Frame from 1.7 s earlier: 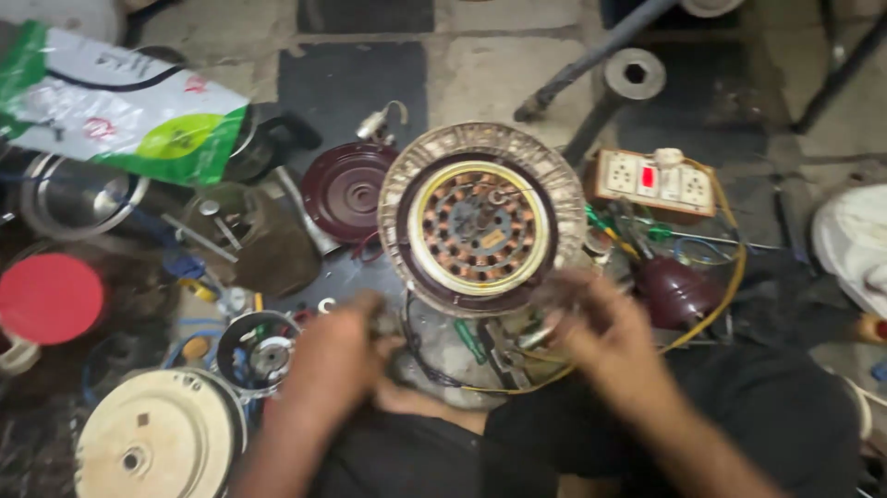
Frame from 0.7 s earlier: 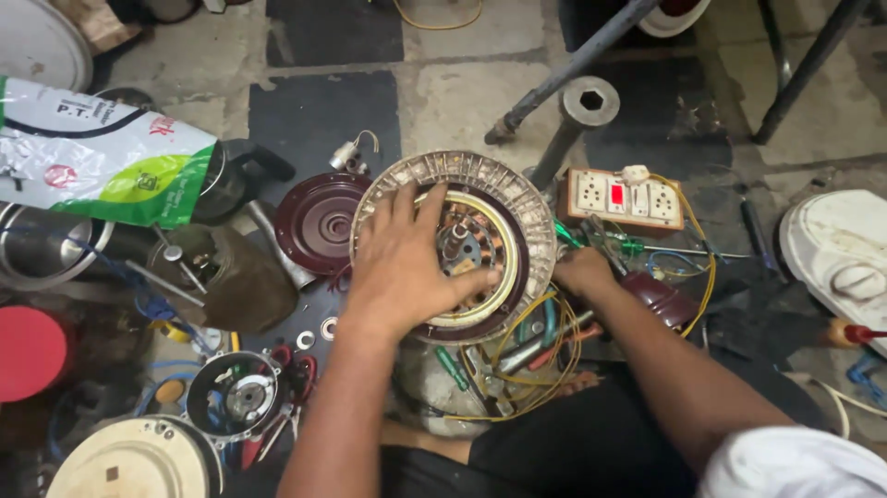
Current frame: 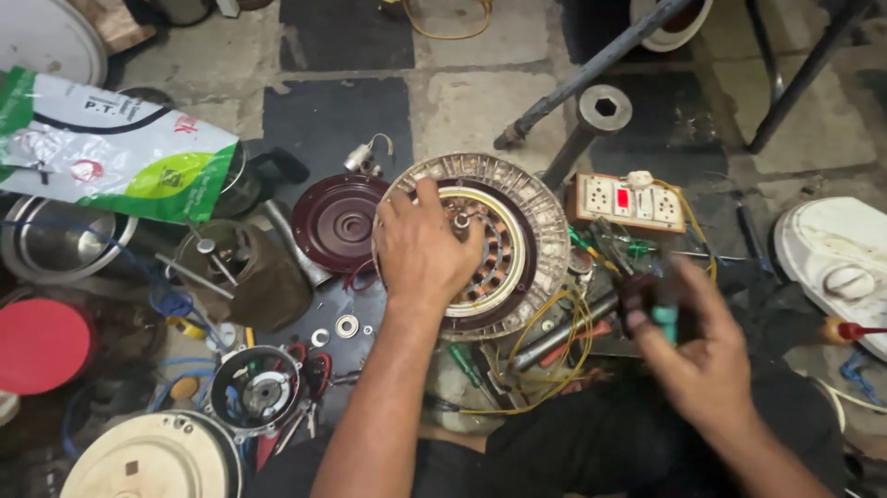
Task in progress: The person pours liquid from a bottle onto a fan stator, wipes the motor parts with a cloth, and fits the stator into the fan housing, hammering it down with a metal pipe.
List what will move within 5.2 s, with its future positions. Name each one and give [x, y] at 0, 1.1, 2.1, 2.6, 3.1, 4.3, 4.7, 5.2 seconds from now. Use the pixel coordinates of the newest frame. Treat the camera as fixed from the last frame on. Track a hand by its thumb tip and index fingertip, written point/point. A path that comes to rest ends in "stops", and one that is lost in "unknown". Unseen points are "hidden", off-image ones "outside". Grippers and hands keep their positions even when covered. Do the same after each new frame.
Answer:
gold metal rotor ring: [478, 255] [478, 255] [478, 255] [468, 260] [472, 255] [590, 302] [529, 246] [617, 224]
teal-handled pliers: [654, 307] [630, 307] [524, 215] [532, 203] [541, 204] [509, 407] [528, 402] [528, 402]
left hand: [473, 221]/[428, 194] [485, 232]/[428, 184] [480, 226]/[429, 196] [424, 234]/[423, 206] [416, 229]/[411, 209] [443, 283]/[450, 277] [372, 261]/[395, 253] [460, 241]/[467, 236]
right hand: [640, 328]/[665, 269] [630, 326]/[644, 283] [506, 230]/[525, 203] [512, 224]/[526, 205] [518, 218]/[533, 199] [522, 445]/[511, 402] [694, 304]/[703, 289] [746, 317]/[789, 293]

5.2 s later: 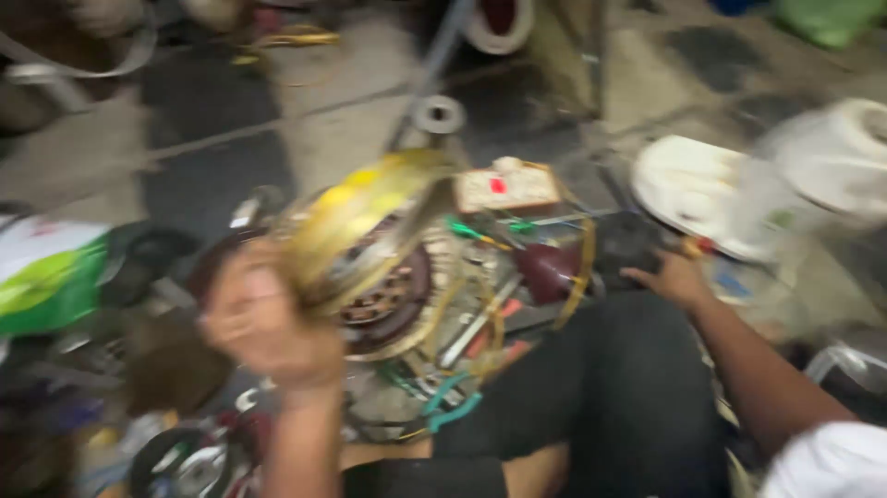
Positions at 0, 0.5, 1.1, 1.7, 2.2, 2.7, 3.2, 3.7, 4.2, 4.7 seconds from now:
gold metal rotor ring: [367, 228] [478, 172] [502, 184] [474, 167] [553, 183] [491, 200] [469, 185] [445, 225] [463, 205] [473, 217]
black cloth rag: [626, 249] [565, 184] [554, 269] [526, 331] [553, 212] [500, 175] [508, 205] [507, 232] [481, 288] [507, 193]
left hand: [263, 276]/[284, 268] [421, 223]/[438, 245] [475, 223]/[481, 243] [418, 225]/[434, 233] [503, 239]/[502, 259] [458, 213]/[450, 258] [435, 216]/[444, 256] [401, 216]/[416, 259] [435, 235]/[440, 275] [458, 249]/[454, 293]
right hand: [620, 268]/[648, 238] [579, 155]/[602, 128] [483, 260]/[484, 233] [536, 359]/[506, 337] [529, 207]/[574, 150] [490, 197]/[511, 163] [500, 186]/[523, 145] [499, 204]/[512, 170] [487, 213]/[509, 176] [497, 204]/[515, 170]

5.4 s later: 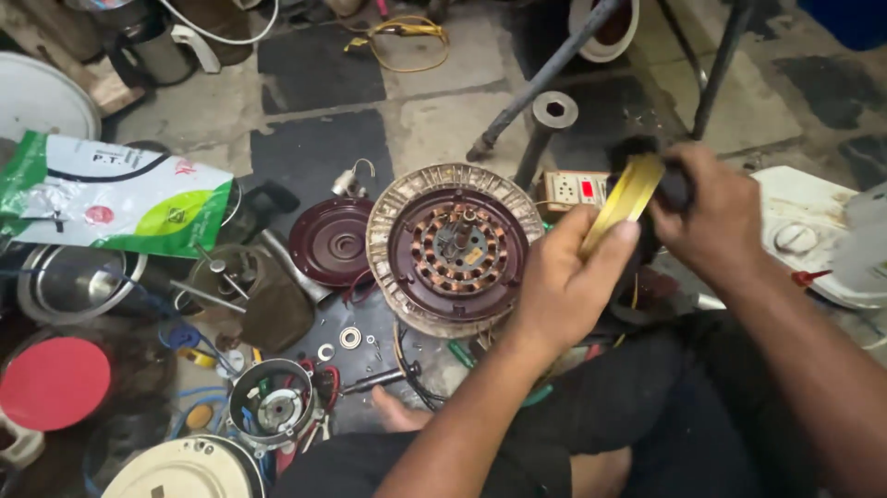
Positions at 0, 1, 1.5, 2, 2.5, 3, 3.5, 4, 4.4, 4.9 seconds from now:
gold metal rotor ring: [622, 205] [601, 203] [577, 204] [616, 199] [584, 233] [593, 192] [556, 191] [587, 187] [585, 191] [546, 191]
black cloth rag: [651, 194] [563, 312] [545, 326] [555, 342] [597, 175] [556, 313] [538, 342] [588, 336] [532, 317] [567, 313]
left hand: [620, 233]/[614, 251] [559, 230]/[538, 268] [518, 230]/[527, 243] [556, 241]/[544, 267] [552, 211]/[566, 246] [571, 225]/[558, 262] [503, 214]/[515, 238] [547, 230]/[547, 256] [522, 220]/[522, 257] [485, 229]/[500, 255]
right hand: [640, 187]/[659, 149] [527, 295]/[535, 268] [552, 343]/[535, 289] [551, 266]/[530, 273] [614, 208]/[623, 156] [560, 226]/[559, 208] [543, 294]/[516, 297] [575, 262]/[572, 220] [534, 322]/[528, 278] [611, 291]/[588, 265]

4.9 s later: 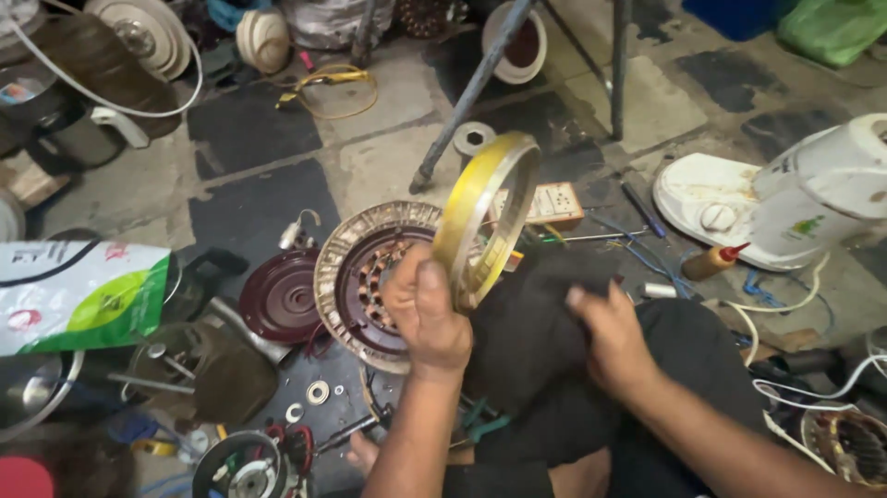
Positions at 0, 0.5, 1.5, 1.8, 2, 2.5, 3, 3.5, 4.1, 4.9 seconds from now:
gold metal rotor ring: [486, 221] [554, 250] [542, 224] [559, 242] [546, 246] [559, 273] [607, 306] [693, 235] [636, 313] [654, 298]
black cloth rag: [534, 332] [560, 307] [534, 378] [568, 332] [559, 328] [557, 353] [566, 356] [557, 363] [529, 288] [544, 283]
left hand: [430, 264]/[453, 285] [517, 241]/[518, 257] [457, 250]/[476, 262] [439, 263]/[473, 235] [472, 235]/[479, 231] [477, 264]/[510, 255] [516, 259]/[558, 250] [539, 332]/[528, 324] [561, 290]/[557, 290] [576, 299]/[551, 275]
right hand: [572, 306]/[549, 282] [578, 237]/[584, 228] [561, 392]/[524, 351] [591, 274]/[575, 241] [600, 271]/[589, 250] [622, 291]/[596, 287] [601, 266]/[610, 208] [678, 164]/[662, 131] [566, 216]/[564, 242] [561, 197]/[556, 230]

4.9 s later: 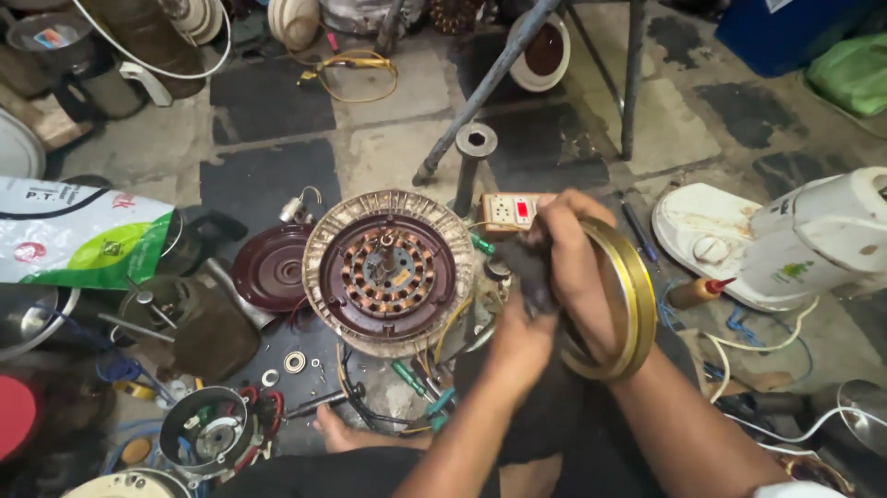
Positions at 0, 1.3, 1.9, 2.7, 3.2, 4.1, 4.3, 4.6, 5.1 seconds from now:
gold metal rotor ring: [607, 299] [564, 281] [601, 307] outside [885, 165] hidden hidden hidden hidden
black cloth rag: [529, 284] [500, 247] [556, 270] [467, 337] [493, 306] [491, 292] [458, 250] [458, 277] [450, 143]
maroon fan housing with copper stator: [387, 274] [387, 274] [387, 274] [387, 274] [387, 274] [377, 267] [389, 271] [393, 278] [404, 232]
left hand: [558, 303]/[538, 277] [512, 267]/[497, 257] [548, 285]/[546, 274] [449, 374]/[456, 323] [497, 334]/[486, 309] [304, 252]/[290, 232] [311, 249]/[315, 252] [315, 246]/[320, 248] [382, 296]/[404, 281]
right hand: [549, 197]/[541, 229] [614, 315]/[574, 311] [623, 301]/[586, 333] [878, 211]/outside [620, 282]/[600, 269] [506, 221]/[504, 210] [445, 219]/[450, 185] [439, 223]/[449, 215] [447, 162]/[436, 154]

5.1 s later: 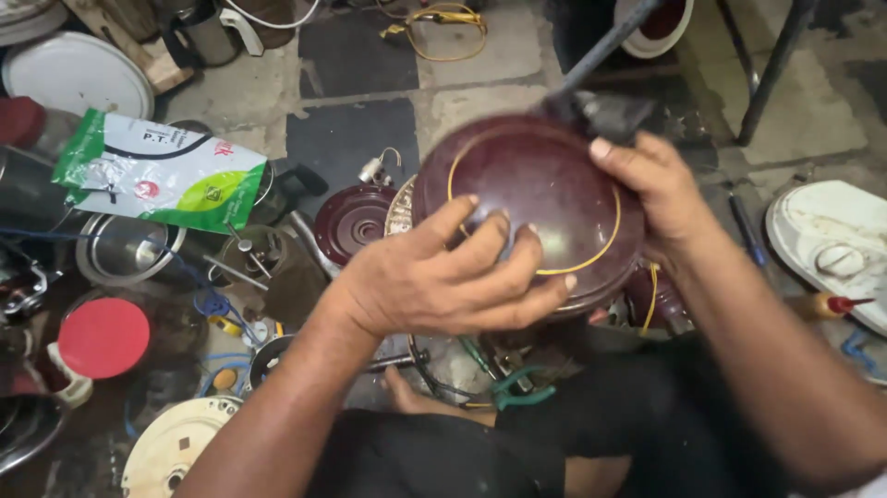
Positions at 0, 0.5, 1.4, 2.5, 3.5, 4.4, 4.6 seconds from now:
black cloth rag: [603, 118] [681, 22] [531, 198] [785, 77] [630, 176] [505, 209] [518, 217]
maroon fan housing with copper stator: [529, 214] [576, 164] [473, 222] [682, 188] [474, 169] [451, 218] [455, 217]
left hand: [523, 287]/[558, 276] [538, 244]/[557, 181] [385, 229]/[404, 210] [565, 278]/[642, 283] [368, 220]/[408, 173] [393, 247]/[422, 223] [399, 243]/[422, 222]
right hand: [600, 140]/[578, 130] [713, 53]/[662, 53] [523, 162]/[502, 136] [673, 173]/[605, 185] [648, 49]/[637, 49] [509, 201]/[521, 191] [520, 193]/[522, 171]

